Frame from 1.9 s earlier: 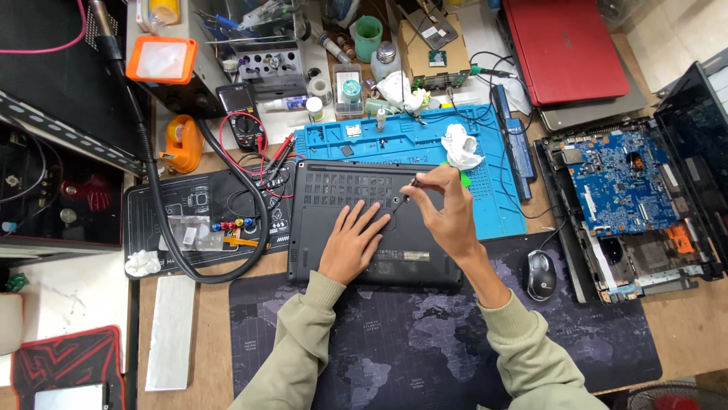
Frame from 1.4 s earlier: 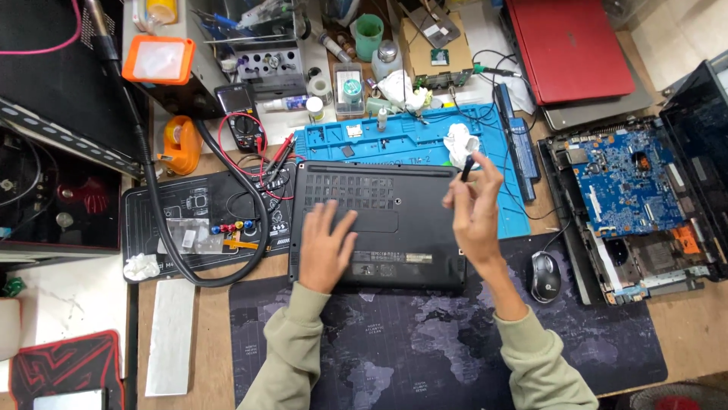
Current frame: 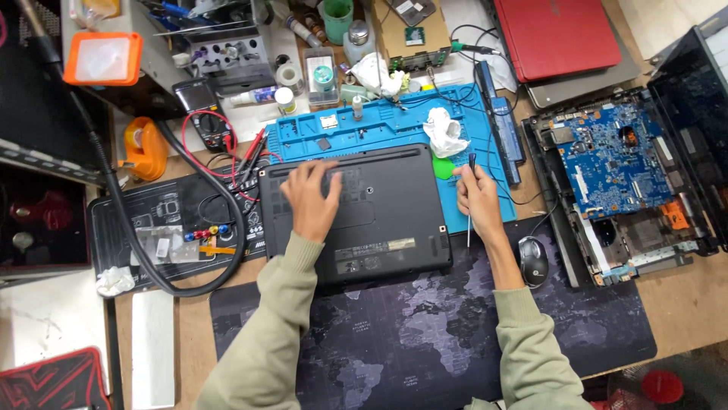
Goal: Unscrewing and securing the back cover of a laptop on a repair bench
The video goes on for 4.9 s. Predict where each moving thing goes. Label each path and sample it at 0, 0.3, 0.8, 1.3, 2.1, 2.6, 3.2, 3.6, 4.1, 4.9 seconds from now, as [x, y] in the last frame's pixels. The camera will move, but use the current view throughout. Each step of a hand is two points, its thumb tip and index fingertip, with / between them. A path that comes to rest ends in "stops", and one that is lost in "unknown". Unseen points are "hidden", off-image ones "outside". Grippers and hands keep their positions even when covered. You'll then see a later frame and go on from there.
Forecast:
black precision screwdriver: [471, 196] [474, 198] [473, 196] [473, 194] [473, 196] [474, 196] [470, 196] [451, 185] [402, 198] [430, 199]
left hand: [337, 175]/[337, 167] [360, 137]/[362, 133] [360, 130]/[365, 127] [353, 131]/[355, 129] [356, 136]/[356, 138] [356, 128]/[356, 131] [352, 191]/[346, 188] [353, 213]/[349, 207] [351, 212]/[348, 206] [365, 227]/[359, 202]
right hand: [466, 167]/[453, 172] [469, 170]/[456, 170] [468, 169]/[456, 170] [469, 168]/[456, 170] [470, 169]/[456, 170] [471, 168]/[457, 169] [473, 168]/[452, 172] [429, 192]/[435, 174] [417, 192]/[420, 182] [451, 196]/[461, 186]

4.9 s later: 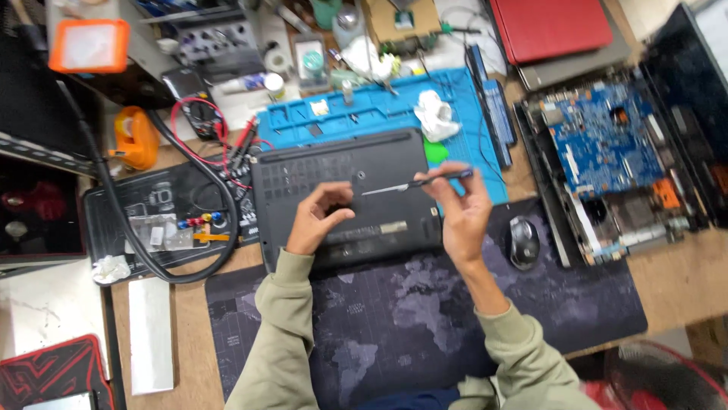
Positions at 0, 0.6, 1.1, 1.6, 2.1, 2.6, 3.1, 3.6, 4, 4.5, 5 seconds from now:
black precision screwdriver: [419, 182] [482, 239] [481, 244] [477, 242] [478, 247] [478, 247] [475, 242] [475, 236] [493, 221] [472, 184] [455, 180]
left hand: [356, 214]/[350, 189] [444, 253]/[437, 222] [448, 250]/[439, 223] [448, 249]/[439, 222] [448, 248]/[439, 223] [447, 248]/[439, 222] [447, 248]/[440, 222] [444, 249]/[438, 222] [440, 249]/[438, 228] [399, 181]/[393, 172] [359, 123]/[361, 122]
right hand: [439, 179]/[449, 168] [483, 244]/[506, 236] [467, 252]/[494, 246] [466, 248]/[495, 245] [479, 252]/[508, 251] [483, 248]/[510, 249] [477, 244]/[490, 247] [467, 238]/[479, 230] [484, 222]/[494, 205] [468, 152]/[465, 140] [450, 158]/[445, 145]

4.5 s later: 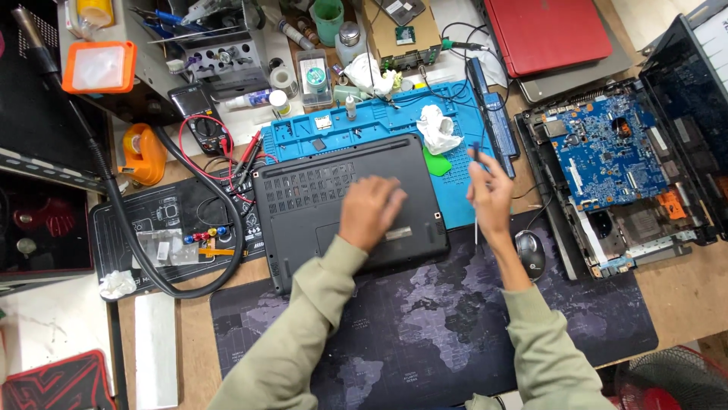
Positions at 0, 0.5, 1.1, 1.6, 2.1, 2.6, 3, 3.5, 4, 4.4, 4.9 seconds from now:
black precision screwdriver: [477, 196] [459, 192] [459, 188] [458, 186] [458, 188] [459, 186] [457, 180] [465, 187] [389, 176] stops
left hand: [404, 194]/[397, 184] [362, 136]/[365, 134] [348, 134]/[355, 128] [354, 135]/[360, 136] [357, 133]/[363, 131] [358, 125]/[362, 128] [357, 125]/[362, 124] [342, 177]/[342, 180] [332, 203]/[332, 201] stops
right hand: [472, 165]/[469, 153] [454, 171]/[448, 157] [454, 170]/[447, 157] [453, 171]/[447, 158] [452, 171]/[446, 159] [453, 172]/[446, 159] [455, 172]/[448, 160] [478, 160]/[469, 154] [407, 170]/[409, 164] stops

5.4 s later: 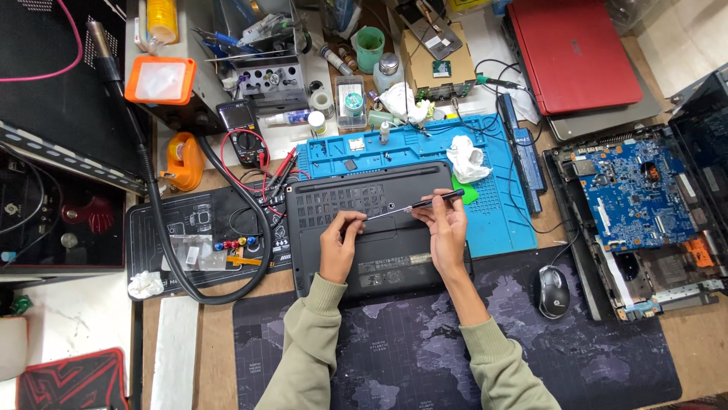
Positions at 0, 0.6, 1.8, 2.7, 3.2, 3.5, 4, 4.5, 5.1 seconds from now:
black precision screwdriver: [419, 205] [421, 205] [420, 206] [419, 205] [416, 208] [416, 207] [383, 170] [258, 158] [252, 165]
tiny screw: [365, 220] [371, 221] [371, 222] [369, 222] [368, 228] [367, 227] [334, 194] hidden hidden
left hand: [357, 218]/[365, 218] [361, 222]/[371, 220] [364, 223]/[373, 215] [363, 222]/[371, 213] [376, 231]/[371, 212] [337, 222]/[337, 203] [293, 209]/[291, 200] [288, 210]/[278, 193] [288, 210]/[265, 185]
right hand: [438, 198]/[438, 192] [440, 197]/[439, 191] [440, 198]/[439, 191] [440, 197]/[439, 191] [434, 198]/[436, 195] [436, 198]/[437, 193] [397, 162]/[416, 143] [263, 158]/[257, 134] [251, 165]/[243, 148]

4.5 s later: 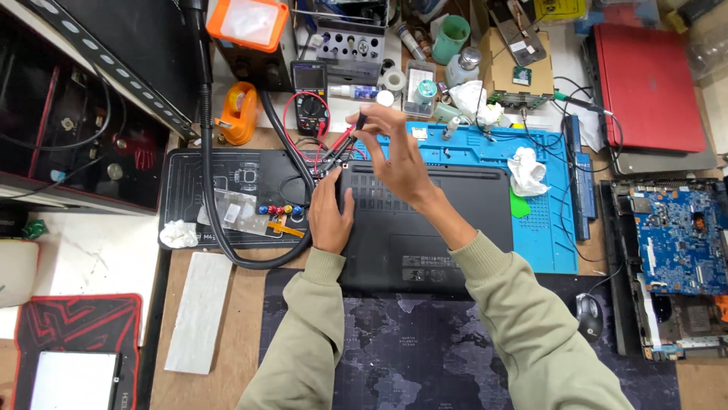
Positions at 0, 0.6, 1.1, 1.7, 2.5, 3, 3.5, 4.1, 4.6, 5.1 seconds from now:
black precision screwdriver: [356, 131] [347, 137] [342, 147] [369, 124] [383, 137] [386, 138] [385, 140] [389, 141] [389, 141] [378, 144]
left hand: [347, 189]/[341, 169] [349, 189]/[334, 159] [351, 189]/[334, 160] [351, 190]/[333, 159] [339, 186]/[345, 179] [346, 188]/[348, 186] stops
right hand: [358, 132]/[366, 105] [343, 136]/[345, 117] [342, 147]/[342, 131] [373, 122]/[386, 98] [385, 137]/[406, 109] [389, 138]/[409, 109] [386, 137]/[407, 110] [396, 132]/[420, 107] [397, 133]/[422, 107] [382, 141]/[396, 111]

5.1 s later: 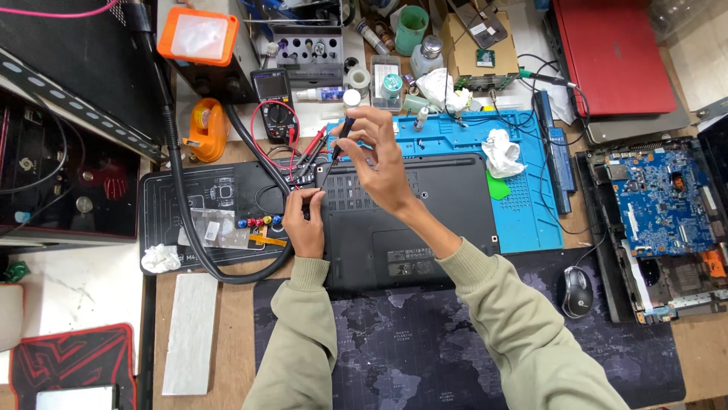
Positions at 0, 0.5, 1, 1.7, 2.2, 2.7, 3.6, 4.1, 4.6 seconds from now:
black precision screwdriver: [339, 146] [337, 146] [327, 138] [311, 142] [306, 138] [303, 137] [309, 131] stops
left hand: [320, 191]/[319, 193] [323, 191]/[322, 194] [330, 192]/[284, 168] [337, 194]/[292, 166] stops
right hand: [343, 142]/[351, 111] [340, 145]/[346, 113] [333, 132]/[336, 104] [318, 141]/[314, 117] [303, 137]/[301, 120] [294, 131]/[294, 115] [307, 126]/[303, 109] [296, 128]/[303, 108] [299, 125]/[295, 106]

